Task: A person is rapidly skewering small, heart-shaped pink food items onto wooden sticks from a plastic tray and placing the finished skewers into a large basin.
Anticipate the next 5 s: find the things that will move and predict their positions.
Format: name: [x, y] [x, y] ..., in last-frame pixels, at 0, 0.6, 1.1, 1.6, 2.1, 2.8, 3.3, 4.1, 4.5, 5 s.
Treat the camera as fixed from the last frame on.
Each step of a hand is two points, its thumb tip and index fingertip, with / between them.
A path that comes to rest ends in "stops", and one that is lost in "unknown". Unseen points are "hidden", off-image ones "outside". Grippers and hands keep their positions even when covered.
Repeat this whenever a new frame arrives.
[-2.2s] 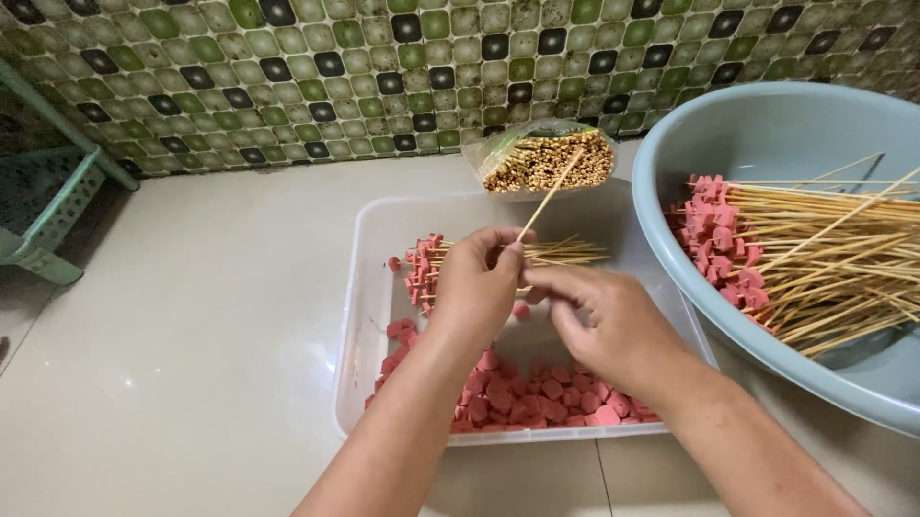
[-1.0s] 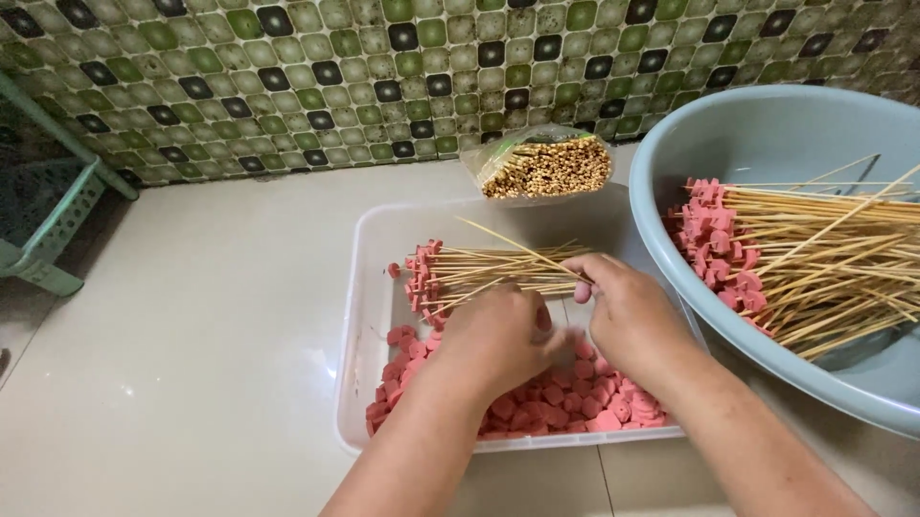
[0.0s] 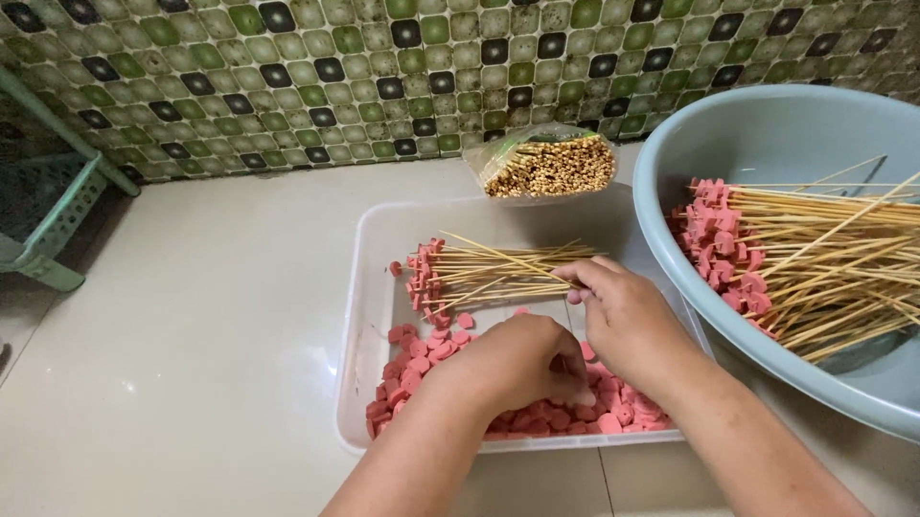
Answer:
pink food slice: hidden hidden [450, 223] [436, 215] [435, 214] [433, 212] [440, 215] [450, 229] [453, 247] hidden
left hand: [585, 404]/[581, 393] [562, 331]/[565, 319] [456, 223]/[446, 215] [450, 220]/[430, 210] [437, 218]/[426, 209] [433, 220]/[409, 204] [443, 224]/[419, 203] [444, 241]/[448, 217] [468, 259]/[474, 227] [520, 289]/[527, 274]
right hand: [589, 296]/[551, 282] [581, 290]/[548, 278] [580, 282]/[552, 267] [578, 282]/[551, 265] [575, 279]/[548, 263] [574, 280]/[548, 264] [577, 277]/[552, 261] [579, 283]/[554, 269] [580, 286]/[552, 275] [585, 295]/[567, 303]

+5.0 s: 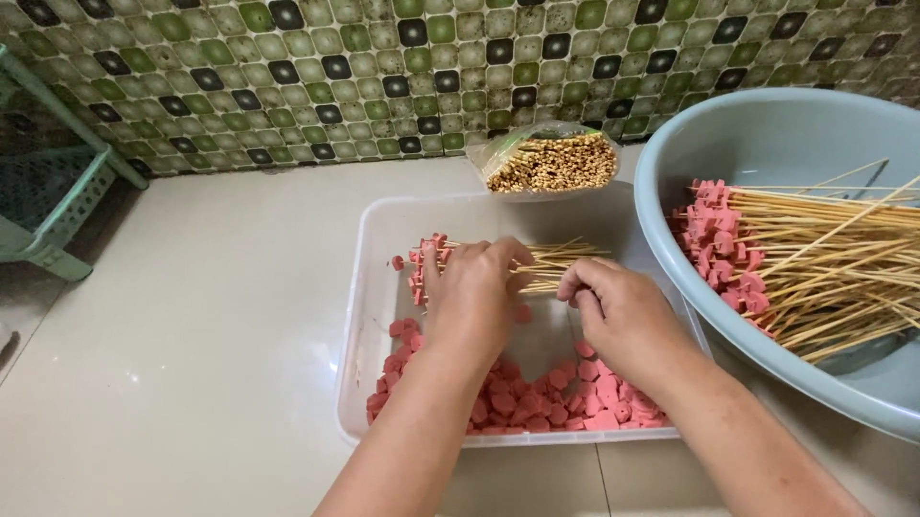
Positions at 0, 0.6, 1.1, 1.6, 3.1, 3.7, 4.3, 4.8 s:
left hand: [519, 287]/[526, 272] [505, 306]/[502, 287] [508, 304]/[502, 276] [518, 195]/[512, 177] [487, 171]/[493, 171] [578, 230]/[578, 230] [610, 354]/[628, 357] [618, 387]/[637, 389]
right hand: [583, 293]/[565, 301] [579, 306]/[561, 285] [572, 311]/[558, 287] [574, 306]/[563, 295] [566, 310]/[566, 310] [598, 262]/[563, 259] [563, 239]/[547, 243] [562, 261]/[540, 245]

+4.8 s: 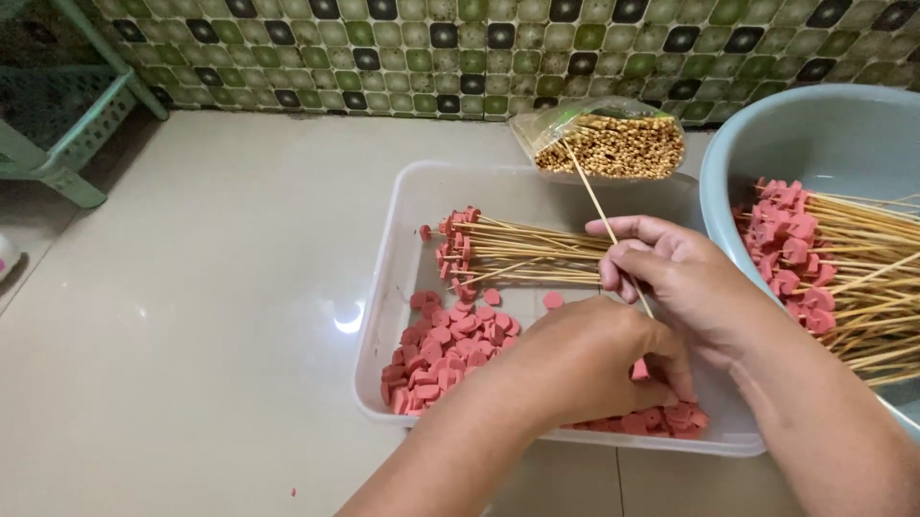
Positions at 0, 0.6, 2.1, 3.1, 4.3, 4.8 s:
wooden skewer: [609, 233] [621, 253] [579, 238] [572, 252] [557, 258] [559, 260]
left hand: [660, 395]/[681, 401] [642, 426]/[651, 404] [622, 426]/[637, 429] [505, 203]/[497, 196] [486, 222]/[493, 211] [495, 229]/[500, 218]
right hand: [610, 250]/[586, 230] [626, 257]/[592, 245] [612, 275]/[596, 275] [605, 277]/[569, 255] [596, 289]/[562, 262] [601, 289]/[565, 264]

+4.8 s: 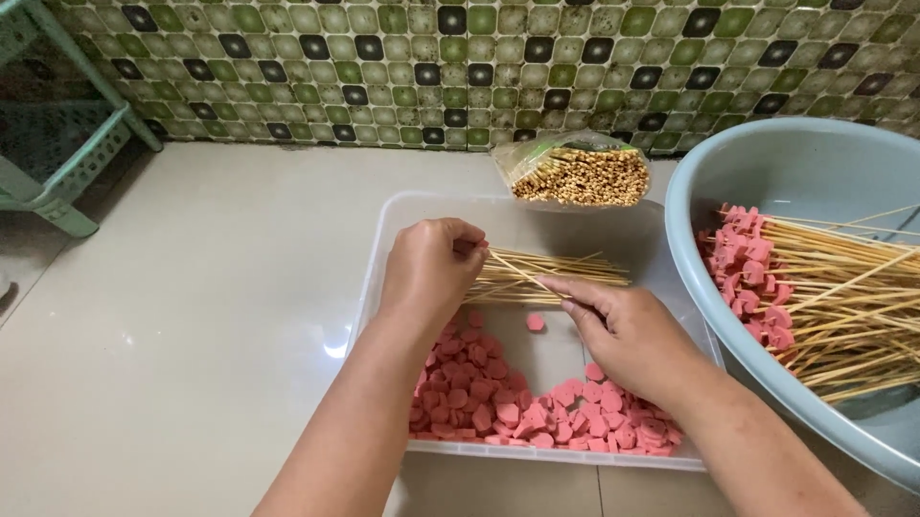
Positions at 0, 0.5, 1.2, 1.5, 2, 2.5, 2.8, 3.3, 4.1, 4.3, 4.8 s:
left hand: [477, 254]/[482, 244] [478, 258]/[483, 249] [492, 265]/[489, 244] [512, 293]/[521, 281] [495, 287]/[505, 291] [494, 293]/[503, 274] [514, 284]/[527, 230] [519, 293]/[537, 226] [520, 266]/[547, 210] [525, 213]/[543, 200] [532, 195]/[529, 201]
right hand: [576, 311]/[542, 287] [572, 310]/[540, 288] [571, 308]/[539, 286] [570, 309]/[540, 296] [570, 305]/[556, 278] [573, 311]/[553, 293] [572, 316]/[555, 300] [572, 315]/[560, 301] [576, 327]/[566, 322] [570, 328]/[561, 315] [577, 325]/[560, 315]

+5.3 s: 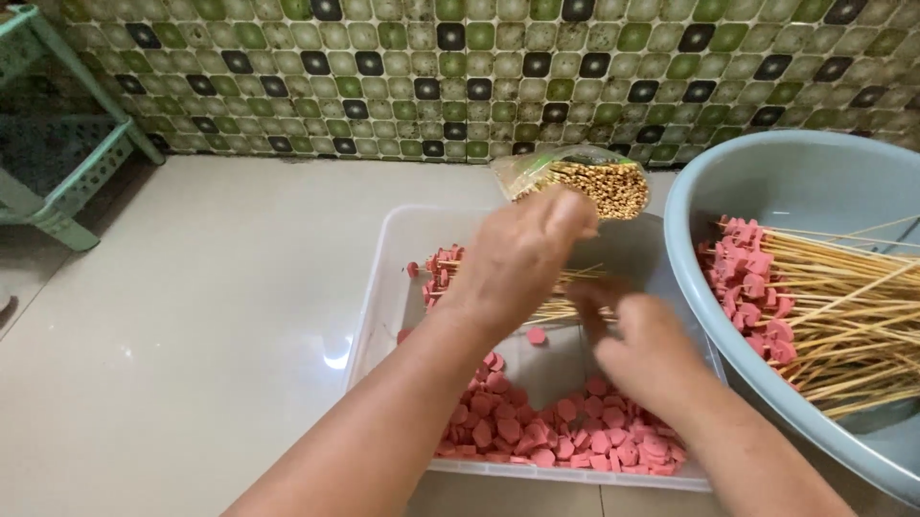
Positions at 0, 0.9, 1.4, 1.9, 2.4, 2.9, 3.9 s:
wooden skewer: hidden [569, 265] [647, 243] [639, 255] [569, 252] hidden hidden
left hand: [586, 226]/[583, 226] [641, 394]/[626, 384] [600, 323]/[566, 314] [555, 311]/[549, 304] [494, 270]/[503, 272] [519, 302]/[531, 304] [573, 445]/[545, 424]
right hand: [582, 317]/[573, 322] [588, 285]/[586, 252] [614, 261]/[587, 274] [600, 274]/[603, 260] [600, 296]/[621, 255] [579, 311]/[560, 290] [585, 326]/[556, 307]

